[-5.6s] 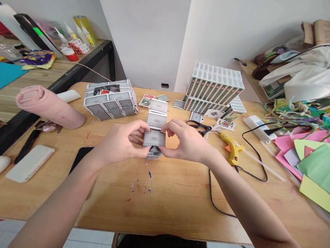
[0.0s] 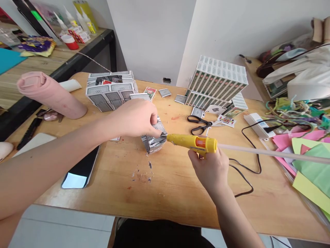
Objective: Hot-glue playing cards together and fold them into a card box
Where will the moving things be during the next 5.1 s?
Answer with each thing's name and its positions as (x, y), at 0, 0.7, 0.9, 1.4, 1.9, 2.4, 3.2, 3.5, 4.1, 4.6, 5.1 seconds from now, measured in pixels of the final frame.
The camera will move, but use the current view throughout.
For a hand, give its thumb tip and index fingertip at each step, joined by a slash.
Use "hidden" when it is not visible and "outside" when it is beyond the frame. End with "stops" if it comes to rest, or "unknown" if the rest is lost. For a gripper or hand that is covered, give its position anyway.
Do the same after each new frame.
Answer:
yellow hot glue gun: (197, 143) (195, 143) (194, 143) (194, 142) (191, 144) (188, 144) (189, 145) (193, 149) (191, 147) (189, 149) (203, 147)
right hand: (197, 148)/(195, 141) (197, 147)/(193, 141) (194, 147)/(191, 141) (191, 150)/(189, 149) (188, 150)/(187, 152) (188, 151)/(189, 162) (190, 149)/(186, 142) (190, 153)/(186, 145) (191, 151)/(187, 144) (189, 153)/(184, 145) (199, 152)/(197, 149)

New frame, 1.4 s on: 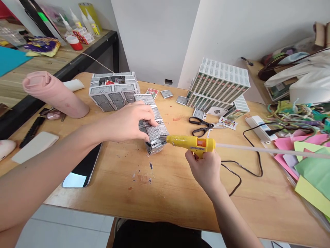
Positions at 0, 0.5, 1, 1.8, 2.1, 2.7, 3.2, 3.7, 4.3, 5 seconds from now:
open playing-card box under construction: (152, 125) (152, 125) (153, 124) (153, 125) (153, 124) (153, 125) (153, 124) (153, 124) (154, 122) (176, 135)
yellow hot glue gun: (195, 143) (193, 145) (190, 146) (191, 147) (195, 151) (193, 149) (191, 150) (205, 148) (212, 147) (241, 133)
left hand: (153, 138)/(154, 130) (152, 136)/(154, 129) (151, 135)/(154, 129) (151, 135)/(154, 130) (151, 136)/(155, 129) (151, 136)/(154, 129) (150, 135)/(154, 129) (149, 137)/(153, 129) (161, 151)/(157, 127) (143, 143)/(163, 139)
right hand: (193, 151)/(191, 151) (190, 152)/(188, 154) (189, 153)/(190, 163) (191, 151)/(188, 143) (192, 155)/(188, 146) (193, 153)/(189, 145) (191, 154)/(186, 147) (200, 154)/(198, 151) (200, 150)/(206, 156) (219, 134)/(221, 135)

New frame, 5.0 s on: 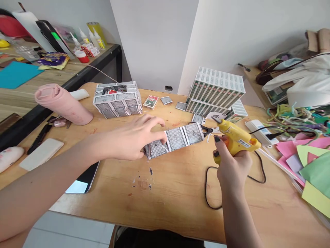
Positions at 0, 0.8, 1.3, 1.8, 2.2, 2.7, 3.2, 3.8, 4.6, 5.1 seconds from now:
open playing-card box under construction: (174, 140) (173, 136) (173, 136) (171, 129) (172, 130) (172, 130) (172, 130) (172, 133) stops
yellow hot glue gun: (237, 137) (229, 143) (197, 138) (192, 134) (192, 130) (192, 130) (192, 130) (192, 130) (193, 136) (192, 135)
left hand: (142, 148)/(162, 144) (149, 145)/(158, 133) (152, 158)/(162, 129) (164, 144)/(154, 127) (164, 144)/(155, 126) (163, 145)/(156, 127) (163, 144)/(156, 126) (161, 147)/(156, 127) stops
right hand: (216, 139)/(219, 139) (210, 149)/(215, 152) (194, 146)/(196, 143) (191, 141)/(192, 139) (189, 139)/(192, 142) (191, 139)/(194, 140) (194, 141)/(193, 138) (195, 141)/(194, 137) (199, 146)/(195, 143) (198, 145)/(196, 142)

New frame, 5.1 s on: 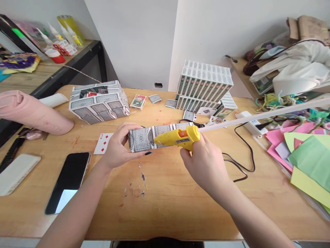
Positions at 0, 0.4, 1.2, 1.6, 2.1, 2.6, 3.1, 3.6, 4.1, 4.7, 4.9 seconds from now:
yellow hot glue gun: (180, 137) (179, 136) (185, 139) (206, 145) (217, 151) (208, 149) (215, 153) stops
left hand: (148, 152)/(143, 130) (148, 152)/(143, 130) (150, 150)/(143, 129) (151, 150)/(144, 129) (146, 151)/(138, 132) (146, 151)/(140, 136) (151, 153)/(144, 137) (153, 153)/(146, 138) (156, 153)/(150, 140) (160, 153)/(158, 144) (161, 154)/(159, 145)
right hand: (189, 146)/(186, 143) (189, 147)/(186, 143) (191, 151)/(191, 151) (200, 154)/(204, 153) (212, 158)/(220, 157) (204, 149)/(209, 144) (164, 144)/(173, 131) (165, 143)/(175, 130) (166, 143)/(177, 130) (170, 145)/(180, 132) (170, 145)/(180, 134)

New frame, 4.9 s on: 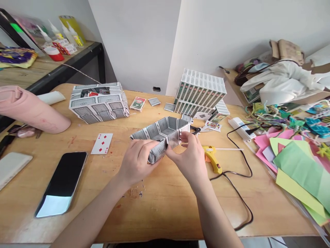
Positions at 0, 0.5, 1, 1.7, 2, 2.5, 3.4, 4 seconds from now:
open playing-card box under construction: (161, 135) (161, 136) (160, 135) (155, 134) stops
left hand: (161, 153)/(160, 144) (160, 156)/(162, 148) (160, 155)/(164, 150) (159, 152)/(158, 144) (159, 153)/(160, 145) (158, 153)/(159, 145) (154, 154)/(153, 149) (153, 155)/(153, 152)
right hand: (170, 146)/(179, 135) (170, 147)/(180, 139) (171, 149)/(178, 139) (169, 148)/(174, 136) (168, 148)/(173, 135) (167, 147)/(171, 135) (163, 148)/(170, 135) (164, 149)/(172, 140)

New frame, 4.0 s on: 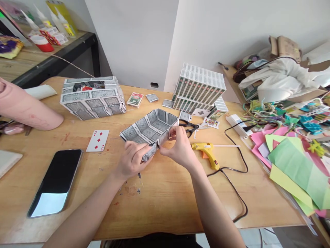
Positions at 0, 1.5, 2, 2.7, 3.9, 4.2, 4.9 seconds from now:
open playing-card box under construction: (151, 130) (156, 126) (157, 130) (157, 130) (161, 125) stops
left hand: (151, 152)/(152, 149) (151, 142)/(155, 127) (155, 136)/(157, 125) (154, 136)/(158, 127) (153, 131)/(160, 126) stops
right hand: (163, 146)/(170, 137) (157, 138)/(168, 130) (168, 139)/(158, 126) (165, 137)/(159, 127) (157, 134)/(171, 126) stops

